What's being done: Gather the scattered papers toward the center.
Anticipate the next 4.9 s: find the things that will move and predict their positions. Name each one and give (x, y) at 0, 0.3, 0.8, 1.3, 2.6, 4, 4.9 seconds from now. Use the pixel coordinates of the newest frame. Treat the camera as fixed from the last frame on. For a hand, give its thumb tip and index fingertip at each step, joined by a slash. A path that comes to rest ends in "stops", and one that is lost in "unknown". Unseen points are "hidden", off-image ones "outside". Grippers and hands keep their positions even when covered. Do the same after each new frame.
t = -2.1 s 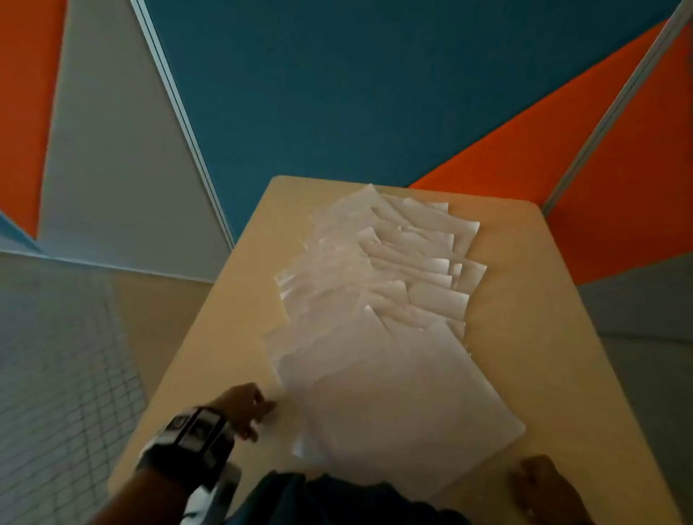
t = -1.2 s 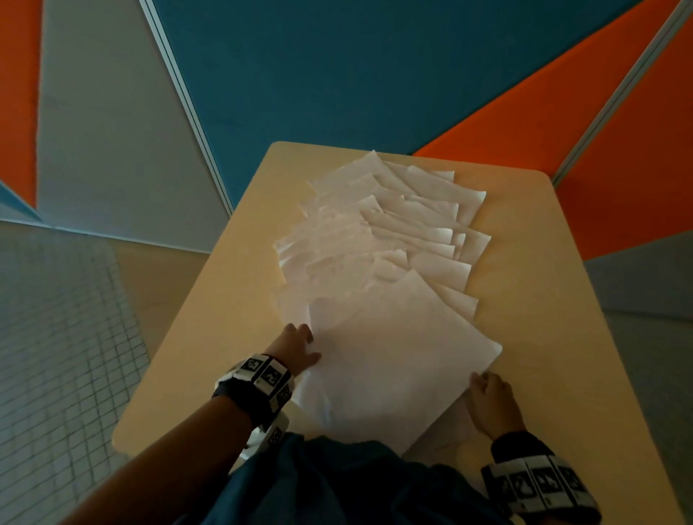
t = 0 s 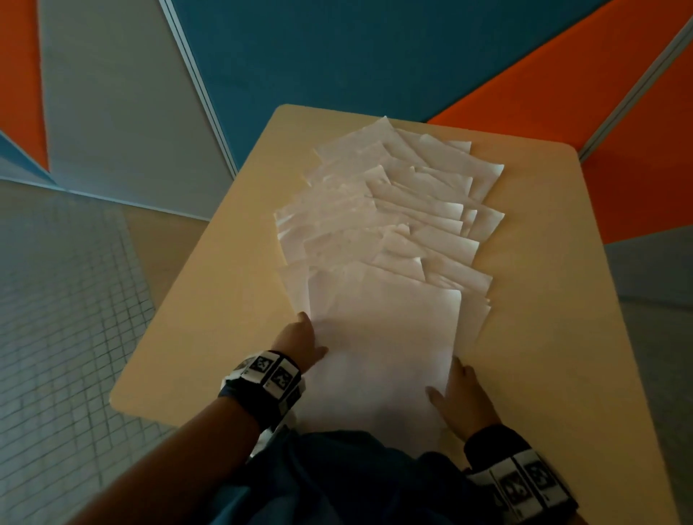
white paper sheets: (384, 276) (387, 276) (390, 272) (395, 272) (394, 268) (398, 234) (399, 221)
left hand: (324, 344)/(299, 321) (327, 322)/(280, 292) (331, 302)/(289, 284) (341, 318)/(305, 295) (347, 261)/(321, 261) (342, 208)/(323, 208) (330, 229)/(315, 218)
right hand: (426, 381)/(454, 351) (464, 354)/(485, 346) (452, 323)/(492, 300) (454, 339)/(477, 322) (444, 300)/(464, 294) (460, 232)/(476, 232) (478, 266)/(485, 259)

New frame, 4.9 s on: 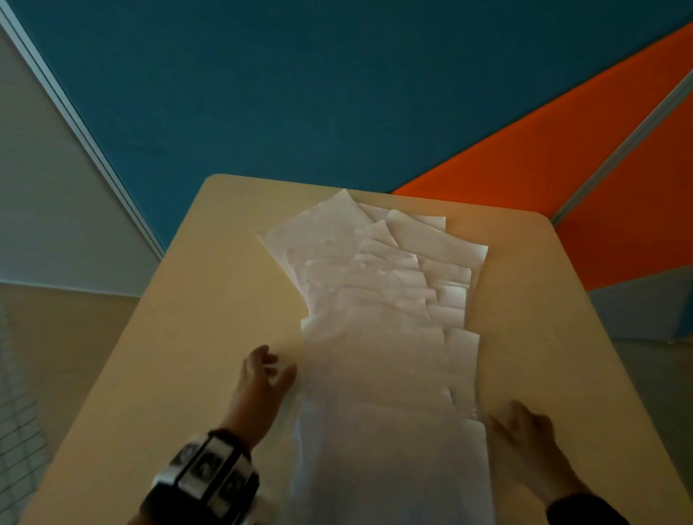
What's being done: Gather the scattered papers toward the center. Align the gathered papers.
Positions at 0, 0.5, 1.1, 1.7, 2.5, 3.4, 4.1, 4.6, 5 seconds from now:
white paper sheets: (388, 352) (391, 398) (399, 446) (397, 453) (394, 389) (398, 347) (391, 350) (388, 333) (383, 293)
left hand: (291, 368)/(267, 346) (312, 424)/(274, 382) outside/(299, 509) outside outside/(312, 458) (340, 482)/(318, 384) (340, 388)/(305, 372) (330, 313)/(296, 299) (307, 264)/(272, 253)
right hand: (497, 407)/(500, 390) (481, 460)/(498, 450) outside outside outside (474, 480)/(465, 432) (454, 417)/(473, 412) (449, 344)/(468, 334) (474, 300)/(487, 302)

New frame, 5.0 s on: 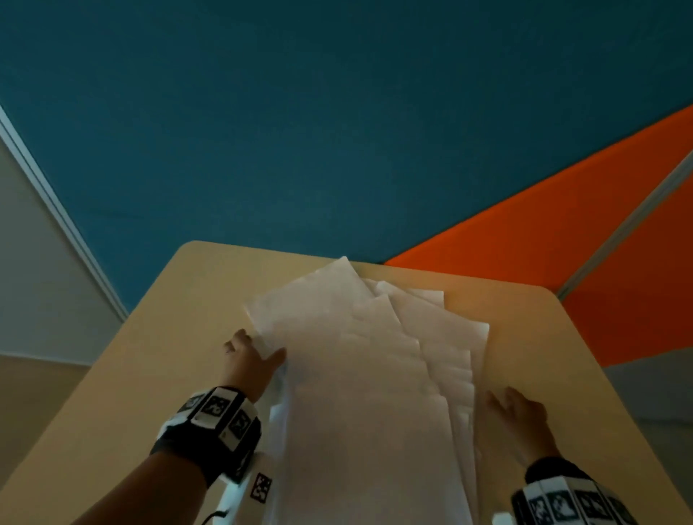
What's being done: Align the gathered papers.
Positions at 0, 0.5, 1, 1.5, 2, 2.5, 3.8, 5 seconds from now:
white paper sheets: (374, 390) (377, 385) (377, 393) (385, 407) (385, 438) (383, 457) outside (385, 478)
left hand: (283, 353)/(243, 336) (312, 312)/(275, 297) (301, 323)/(260, 308) (296, 366)/(263, 349) (320, 421)/(281, 380) (320, 434)/(299, 415) outside (333, 383)/(302, 373)
right hand: (484, 400)/(499, 401) (467, 336)/(481, 343) (472, 365)/(484, 376) (469, 405)/(483, 399) (454, 460)/(476, 425) (434, 479)/(453, 465) outside (455, 398)/(486, 398)

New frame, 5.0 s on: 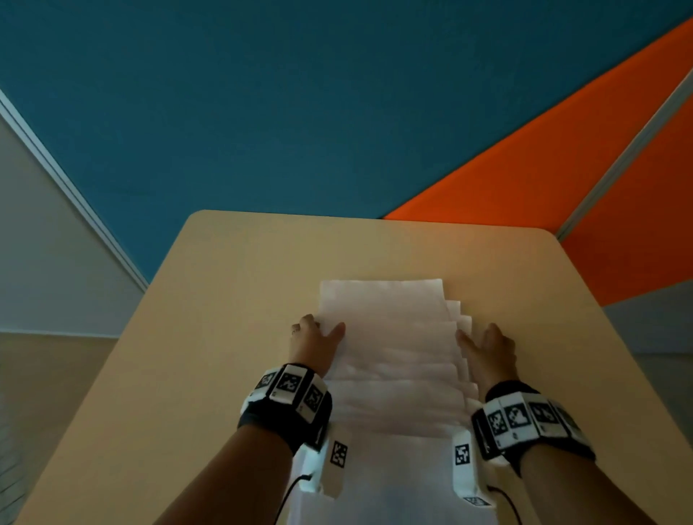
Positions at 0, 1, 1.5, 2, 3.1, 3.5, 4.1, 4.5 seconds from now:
white paper sheets: (392, 401) (398, 481) outside outside (388, 467) (387, 442) (387, 398) (383, 399)
left hand: (340, 324)/(312, 319) (292, 415)/(264, 381) outside/(276, 497) outside outside outside/(333, 505) (327, 410)/(283, 380) (321, 386)/(302, 384)
right hand: (452, 331)/(482, 331) (478, 450)/(490, 420) outside outside outside outside (450, 411)/(479, 399) (440, 413)/(461, 393)

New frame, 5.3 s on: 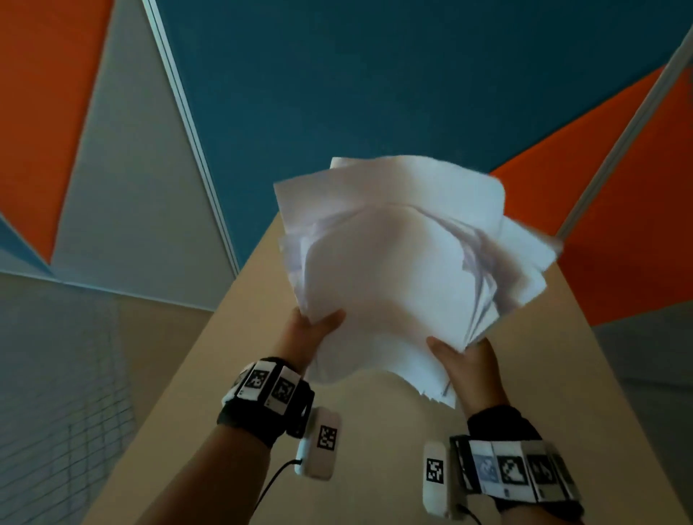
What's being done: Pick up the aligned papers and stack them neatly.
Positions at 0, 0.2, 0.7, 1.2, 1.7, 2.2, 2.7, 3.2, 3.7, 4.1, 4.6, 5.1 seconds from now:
white paper sheets: (398, 271) (403, 237) (390, 311) (395, 336) (375, 363) (367, 364) (366, 376) (370, 379) (377, 381) (373, 386) (371, 387) (386, 388)
left hand: (349, 315)/(340, 302) (343, 298)/(328, 277) (338, 330)/(332, 317) (341, 354)/(326, 343) (325, 330)/(322, 324) (321, 281)/(322, 279) (342, 277)/(333, 287) (341, 287)/(328, 270) (336, 349)/(328, 315) (344, 336)/(345, 305) (328, 291)/(338, 303) (372, 324)/(371, 309)
right hand: (431, 338)/(434, 323) (437, 321)/(440, 304) (434, 369)/(444, 347) (436, 392)/(438, 379) (435, 390)/(445, 364) (430, 363)/(481, 321) (459, 366)/(464, 365) (439, 368)/(438, 334) (432, 384)/(493, 316) (433, 390)/(433, 357) (454, 369)/(454, 338) (450, 369)/(446, 339)

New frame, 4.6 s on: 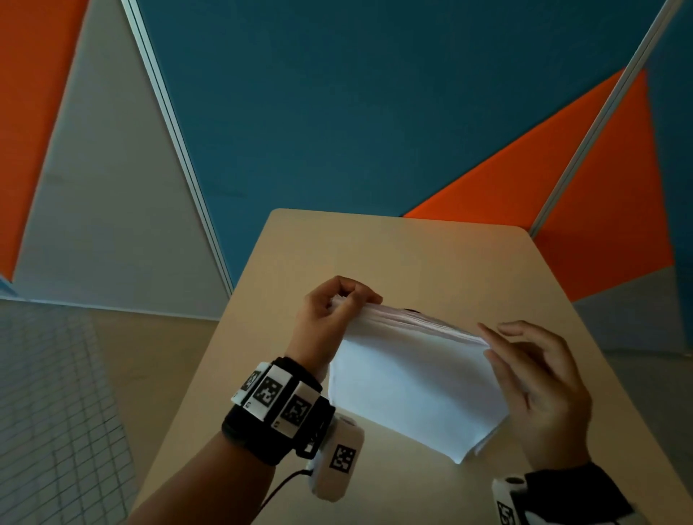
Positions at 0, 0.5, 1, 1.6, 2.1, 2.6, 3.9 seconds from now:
white paper sheets: (417, 373) (429, 373) (423, 365) (423, 368) (417, 349) (402, 336) (400, 328)
left hand: (365, 288)/(376, 298) (411, 315)/(403, 301) (368, 322)/(356, 303) (389, 378)/(380, 346) (366, 386)/(361, 377) (360, 342)/(344, 329) (360, 384)/(342, 355)
right hand: (491, 349)/(489, 322) (487, 350)/(480, 324) (477, 385)/(485, 342) (437, 449)/(447, 419) (440, 417)/(443, 407) (443, 359)/(443, 361) (432, 387)/(453, 350)

